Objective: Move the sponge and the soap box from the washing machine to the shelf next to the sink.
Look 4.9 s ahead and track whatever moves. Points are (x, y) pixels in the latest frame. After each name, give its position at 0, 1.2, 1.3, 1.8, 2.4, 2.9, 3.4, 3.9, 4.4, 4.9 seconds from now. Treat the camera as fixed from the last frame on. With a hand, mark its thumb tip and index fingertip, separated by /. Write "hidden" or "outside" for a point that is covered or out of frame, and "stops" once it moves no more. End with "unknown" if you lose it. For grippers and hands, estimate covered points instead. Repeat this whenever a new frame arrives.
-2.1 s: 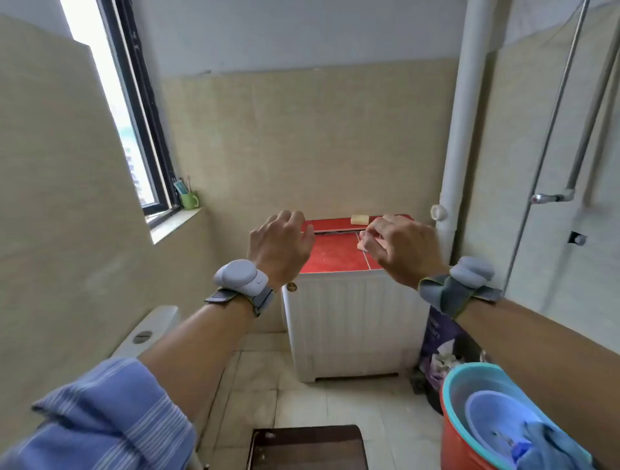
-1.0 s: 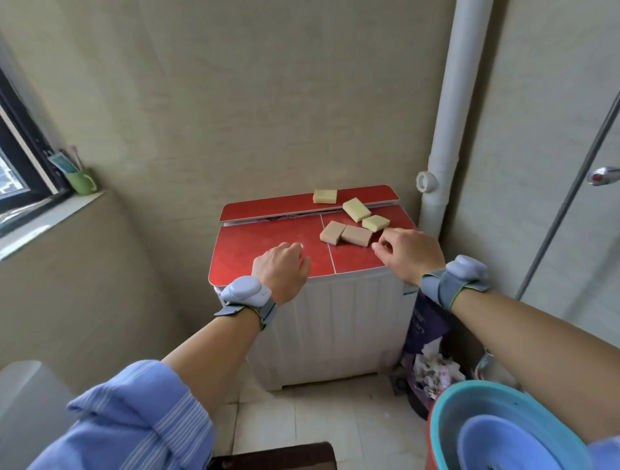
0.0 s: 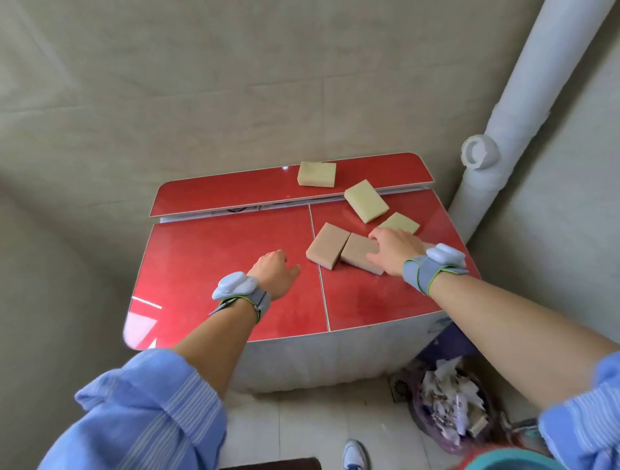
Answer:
tan rectangular block: (327, 245) (306, 239) (301, 249) (297, 352) outside hidden hidden hidden hidden hidden
tan rectangular block: (361, 253) (347, 254) (347, 263) (373, 361) hidden hidden hidden hidden hidden hidden
left hand: (297, 265)/(284, 263) (284, 249)/(281, 237) (277, 257)/(274, 242) (260, 352)/(261, 312) unknown
right hand: (370, 253)/(372, 238) (353, 271)/(365, 252) (352, 281)/(365, 260) (378, 392)/(380, 361) unknown

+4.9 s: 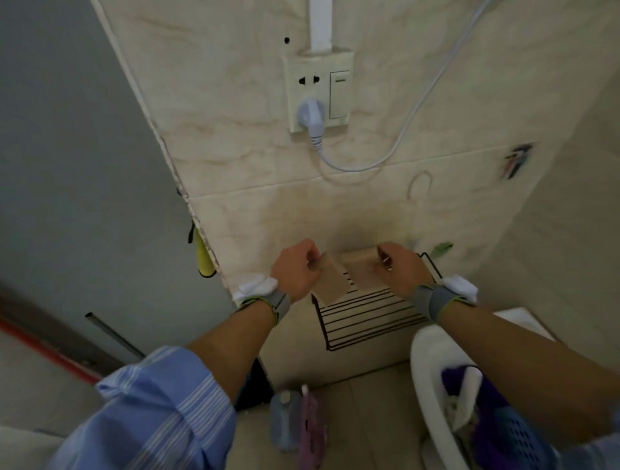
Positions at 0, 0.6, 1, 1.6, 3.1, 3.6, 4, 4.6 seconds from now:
tan rectangular block: (329, 279) (338, 294) (338, 298) hidden (335, 301) stops
tan rectangular block: (364, 268) (360, 286) (360, 287) hidden (364, 288) stops
yellow oval soap: hidden (499, 322) (499, 322) hidden (501, 339) (505, 342) (500, 343) (514, 398)
cream oval soap: hidden (532, 325) (532, 325) hidden (529, 337) (526, 343) (524, 339) (552, 404)
left hand: (320, 266)/(316, 260) (333, 282)/(334, 279) (334, 279)/(334, 279) (413, 284)/(411, 276) (502, 343)/(481, 315) (504, 344)/(495, 327) (497, 343)/(495, 332) (514, 391)/(506, 382)
right hand: (372, 263)/(376, 248) (365, 282)/(368, 266) (366, 281)/(368, 266) (472, 292)/(474, 278) (536, 346)/(554, 341) (539, 355)/(550, 356) (534, 345)/(548, 346) (567, 415)/(578, 427)

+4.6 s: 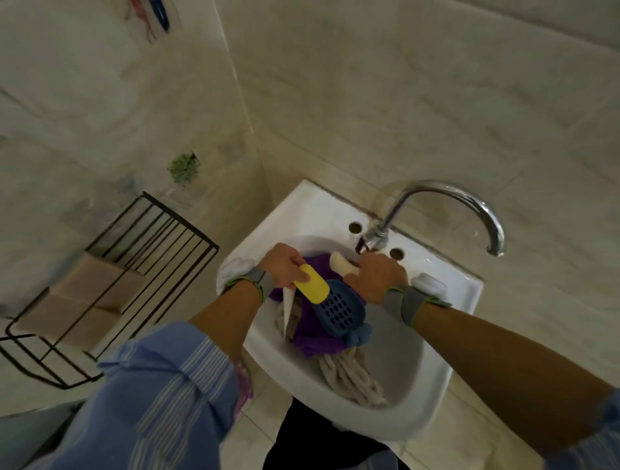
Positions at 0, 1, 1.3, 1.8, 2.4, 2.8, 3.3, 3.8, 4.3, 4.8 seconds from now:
yellow oval soap: (311, 283) (323, 309) (325, 307) (323, 305) (276, 288) (118, 387) outside hidden hidden hidden
cream oval soap: (342, 265) (341, 307) (344, 305) (341, 306) (298, 277) (131, 364) outside hidden hidden hidden
blue soap dish: (339, 309) (339, 309) (339, 309) (332, 312) (291, 293) (132, 388) outside hidden hidden hidden
white tube: (289, 305) (289, 305) (289, 305) (289, 288) (231, 317) outside hidden hidden hidden hidden
left hand: (307, 279)/(303, 271) (316, 301)/(309, 296) (310, 295)/(308, 291) (292, 311)/(277, 302) (215, 307)/(214, 288) outside unknown
right hand: (349, 270)/(361, 273) (345, 304)/(356, 317) (345, 306)/(354, 312) (352, 317)/(352, 318) (316, 282)/(312, 283) (145, 364)/(151, 355) outside unknown

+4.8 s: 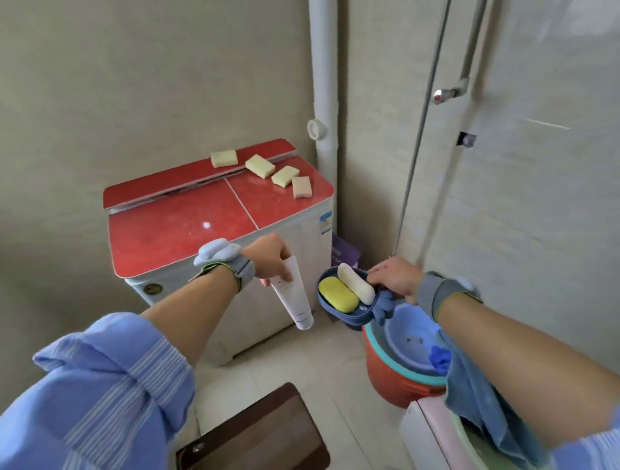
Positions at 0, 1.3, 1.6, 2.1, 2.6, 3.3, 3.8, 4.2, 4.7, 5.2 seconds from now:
yellow oval soap: (338, 294) (9, 318) outside outside outside outside outside stops
cream oval soap: (356, 284) (26, 299) outside outside outside outside outside stops
blue soap dish: (349, 298) (29, 312) outside outside outside outside outside stops
white tube: (293, 294) outside outside outside outside outside outside outside outside outside
left hand: (292, 278)/(289, 275) outside outside outside outside outside outside outside outside outside
right hand: (371, 283)/(373, 286) (51, 295)/(47, 291) (10, 276)/(3, 272) outside outside outside outside outside outside outside

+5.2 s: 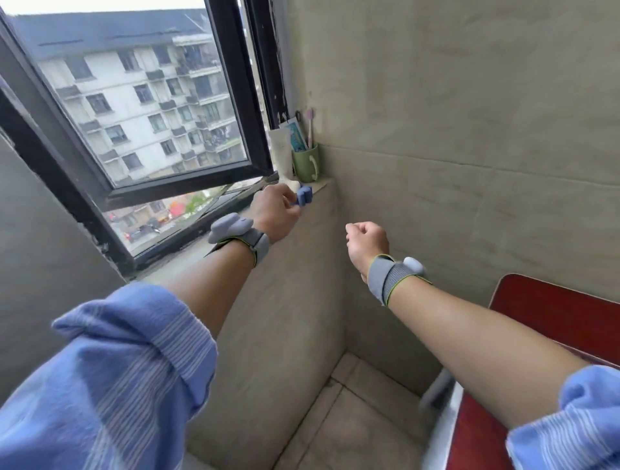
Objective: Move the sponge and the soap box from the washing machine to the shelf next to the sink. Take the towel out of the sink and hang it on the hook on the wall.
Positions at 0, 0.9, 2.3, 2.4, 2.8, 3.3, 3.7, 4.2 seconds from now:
left hand: (296, 204)/(296, 202) outside outside outside outside unknown
right hand: (349, 226)/(347, 234) outside outside outside unknown

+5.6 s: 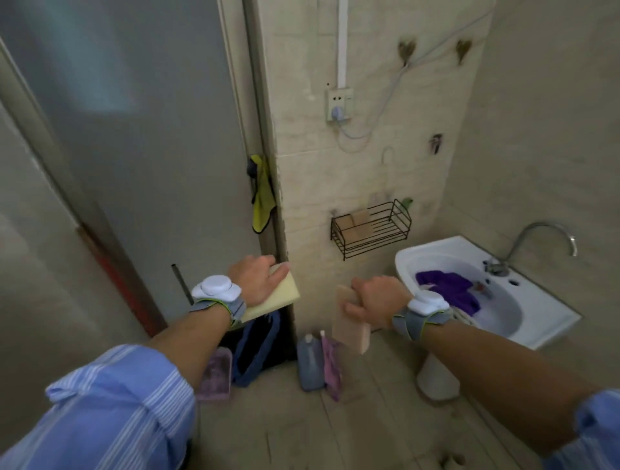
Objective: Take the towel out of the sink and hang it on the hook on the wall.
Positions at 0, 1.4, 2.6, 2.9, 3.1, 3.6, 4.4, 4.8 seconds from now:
tan rectangular block: (351, 319) (374, 224) (374, 221) stops
pale yellow sponge: (272, 296) (352, 225) (349, 241) (346, 240) (344, 239) (344, 239) (344, 239) hidden
purple towel: (449, 289) (449, 289) (449, 289) (449, 289) (449, 289) (449, 289) (461, 271) (494, 273)
left hand: (289, 264)/(269, 281) (349, 216)/(348, 211) (347, 234)/(344, 229) (371, 218)/(366, 216) (395, 225)/(391, 223) (426, 263)/(427, 264) (448, 283)/(451, 273) (481, 249)/(478, 254)
right hand: (341, 303)/(357, 291) (373, 216)/(371, 210) (376, 213)/(373, 207) (403, 206)/(401, 201) (431, 220)/(432, 217) (473, 290)/(477, 292) (482, 268)/(481, 270) (499, 238)/(498, 234)

